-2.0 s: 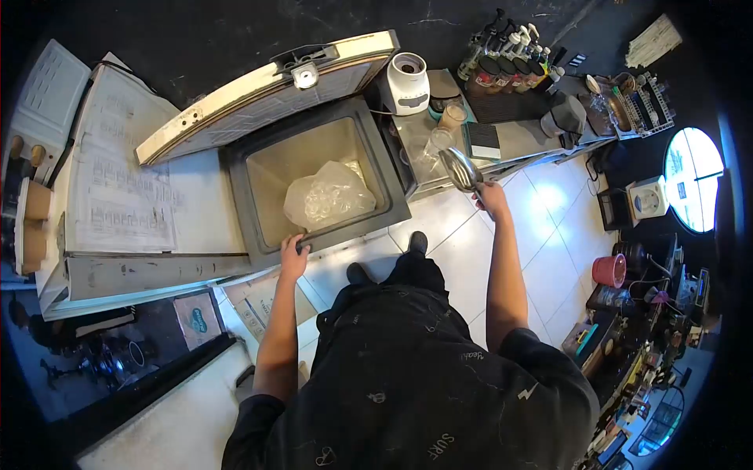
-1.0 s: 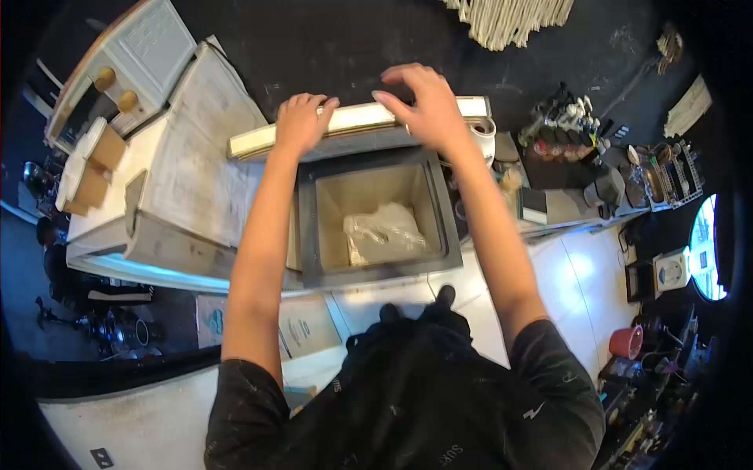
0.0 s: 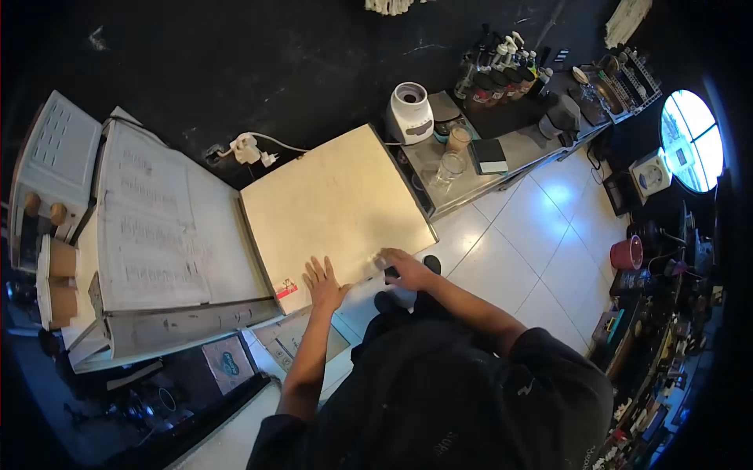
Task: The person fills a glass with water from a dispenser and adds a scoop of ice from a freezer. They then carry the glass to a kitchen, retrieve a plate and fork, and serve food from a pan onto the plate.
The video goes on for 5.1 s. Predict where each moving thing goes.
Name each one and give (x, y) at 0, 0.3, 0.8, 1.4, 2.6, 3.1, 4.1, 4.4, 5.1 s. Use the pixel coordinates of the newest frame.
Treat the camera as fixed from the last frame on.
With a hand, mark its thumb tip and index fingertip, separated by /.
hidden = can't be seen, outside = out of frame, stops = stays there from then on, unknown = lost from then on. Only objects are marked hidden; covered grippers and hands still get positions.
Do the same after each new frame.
clear drinking glass: (449, 168) (449, 168) (450, 171) (448, 169) (466, 179) (507, 284) (339, 408) (254, 429) (154, 403)
left hand: (351, 283)/(325, 255) (359, 269)/(349, 253) (402, 229)/(401, 224) (414, 223)/(411, 227) (460, 232)/(461, 188) (491, 312)/(500, 269) (317, 451)/(319, 446) (246, 469)/(241, 463) (187, 466)/(184, 463)
right hand: (391, 277)/(383, 250) (447, 198)/(462, 186) (448, 178)/(463, 160) (448, 175)/(460, 154) (461, 221)/(497, 166) (514, 321)/(551, 283) (354, 446)/(314, 418) (264, 458)/(229, 435) (160, 422)/(140, 408)

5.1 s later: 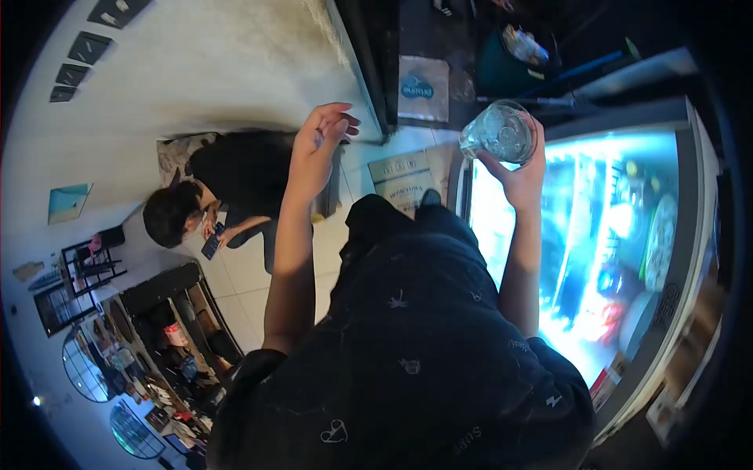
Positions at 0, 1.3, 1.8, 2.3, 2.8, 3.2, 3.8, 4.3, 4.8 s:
clear drinking glass: (500, 134) outside outside outside outside outside (116, 16) (105, 33) (95, 41)
left hand: (346, 122)/(352, 110) outside outside outside outside (142, 1)/(145, 1) (103, 47)/(106, 46) (95, 53)/(97, 52) (88, 60)/(88, 62)
right hand: (477, 153)/(516, 112) outside outside outside outside outside (112, 22)/(116, 13) (101, 38)/(105, 30) (92, 46)/(95, 39)

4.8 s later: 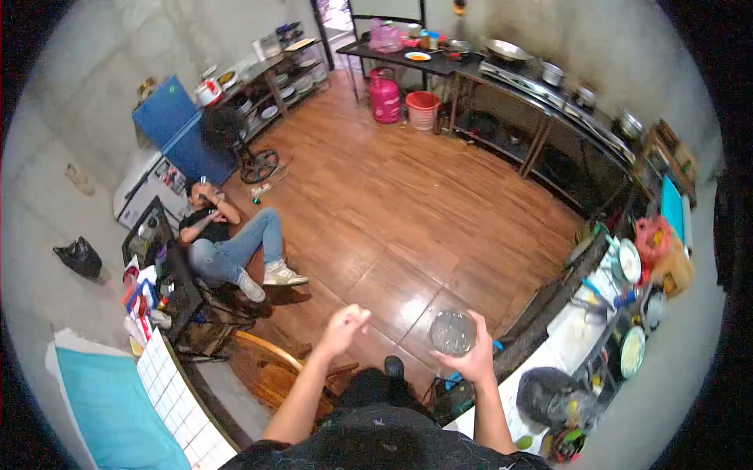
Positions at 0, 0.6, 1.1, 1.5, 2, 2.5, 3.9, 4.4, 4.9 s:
clear drinking glass: (452, 333) (367, 113) (344, 57) (320, 42) (301, 38) (280, 43) (262, 62) stops
left hand: (366, 313)/(360, 323) (313, 120)/(315, 128) (315, 79)/(316, 76) (290, 67)/(292, 69) (286, 44)/(287, 47) (270, 48)/(271, 49) (267, 57)/(268, 59) (296, 56)/(296, 56) (312, 62)/(313, 63)
right hand: (433, 354)/(463, 313) (356, 122)/(373, 107) (340, 62)/(347, 54) (317, 47)/(321, 41) (299, 40)/(302, 37) (279, 45)/(279, 43) (274, 59)/(275, 59) (303, 51)/(304, 52) (319, 61)/(321, 61)

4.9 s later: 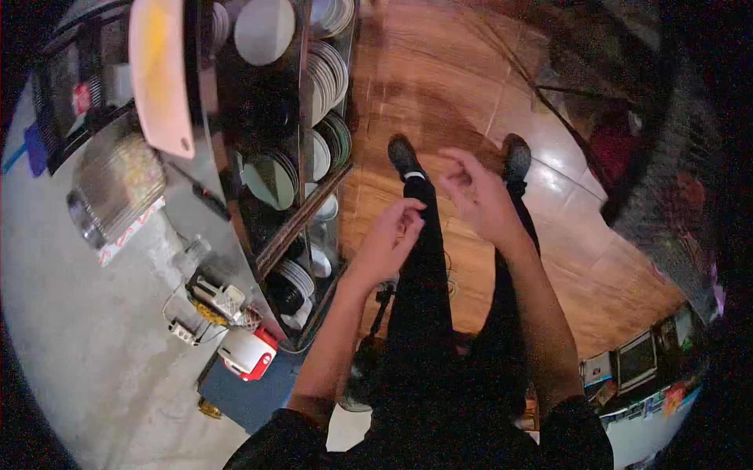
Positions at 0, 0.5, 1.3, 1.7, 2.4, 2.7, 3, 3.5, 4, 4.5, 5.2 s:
round white textured plate: (264, 29) (264, 29) (264, 29) (264, 29) (264, 32) (262, 32) (295, 53) outside outside outside (602, 462)
left hand: (415, 222)/(415, 205) (372, 183)/(367, 172) (420, 181)/(415, 174) (283, 47)/(304, 43) (272, 52)/(271, 61) (270, 57)/(262, 68) (305, 89)/(289, 88) (444, 425)/(466, 395) (578, 458)/(577, 444) (607, 463)/(601, 455) (617, 451)/(613, 448)
right hand: (446, 185)/(444, 156) (421, 169)/(420, 156) (405, 164)/(403, 155) (435, 169)/(436, 163) (458, 180)/(457, 177) (466, 186)/(465, 182) (445, 180)/(449, 163) (559, 416)/(551, 388) (552, 459)/(559, 443) (580, 456)/(586, 446) (577, 455)/(580, 451)

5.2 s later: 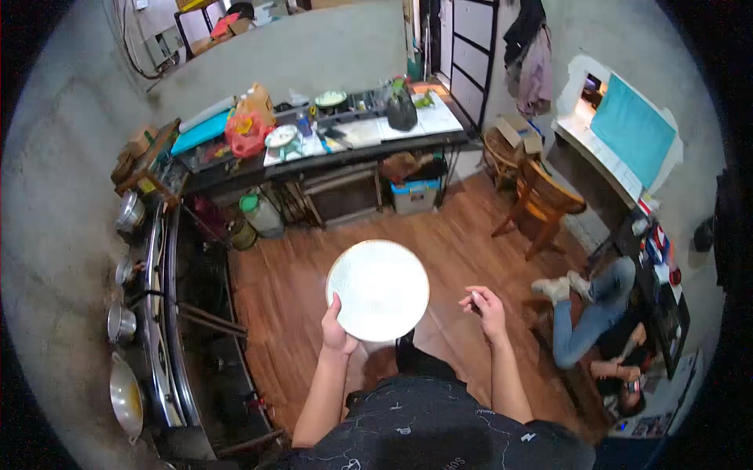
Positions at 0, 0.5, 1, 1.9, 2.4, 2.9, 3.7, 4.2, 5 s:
round white textured plate: (378, 290) (366, 147) (387, 91) (384, 96) (388, 101) (393, 98) (380, 104) (378, 185) outside
metal fork: hidden hidden hidden hidden hidden hidden (397, 77) (358, 141) outside
left hand: (333, 296)/(355, 284) (337, 156)/(349, 153) (367, 96)/(374, 100) (372, 97)/(372, 105) (375, 102)/(376, 109) (380, 101)/(381, 106) (370, 113)/(369, 119) (392, 206)/(376, 212) (427, 466)/(417, 469)
right hand: (475, 291)/(466, 288) (410, 118)/(405, 120) (416, 84)/(414, 85) (399, 74)/(399, 75) (402, 82)/(400, 81) (402, 83)/(401, 83) (382, 65)/(383, 69) (368, 138)/(372, 143) (328, 463)/(332, 464)

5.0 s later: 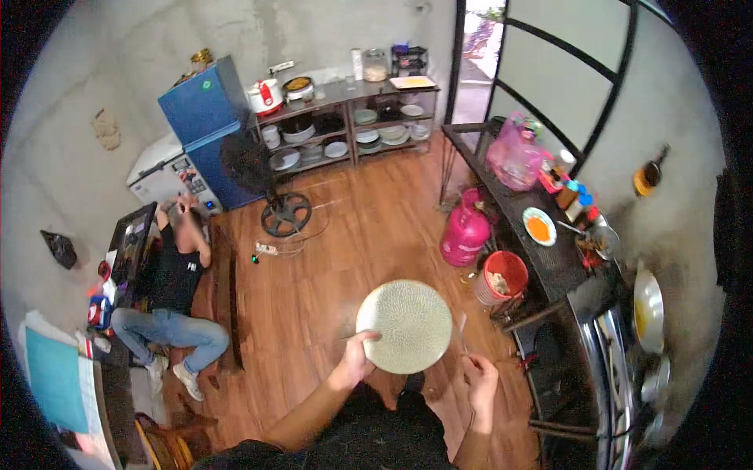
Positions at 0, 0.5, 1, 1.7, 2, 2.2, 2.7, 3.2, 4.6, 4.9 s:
round white textured plate: (404, 327) (376, 187) (359, 110) (311, 89) (298, 85) (293, 86) stops
metal fork: (464, 337) (445, 139) (424, 108) (332, 62) (316, 71) (310, 76) (306, 79) stops
left hand: (373, 333)/(384, 327) (356, 188)/(365, 188) (348, 110)/(352, 111) (305, 89)/(305, 93) (291, 85)/(293, 89) (287, 85)/(288, 89) stops
right hand: (468, 358)/(465, 354) (447, 153)/(441, 155) (429, 109)/(429, 109) (336, 61)/(336, 62) (320, 68)/(321, 70) (314, 73)/(315, 73) (309, 76)/(309, 77) stops

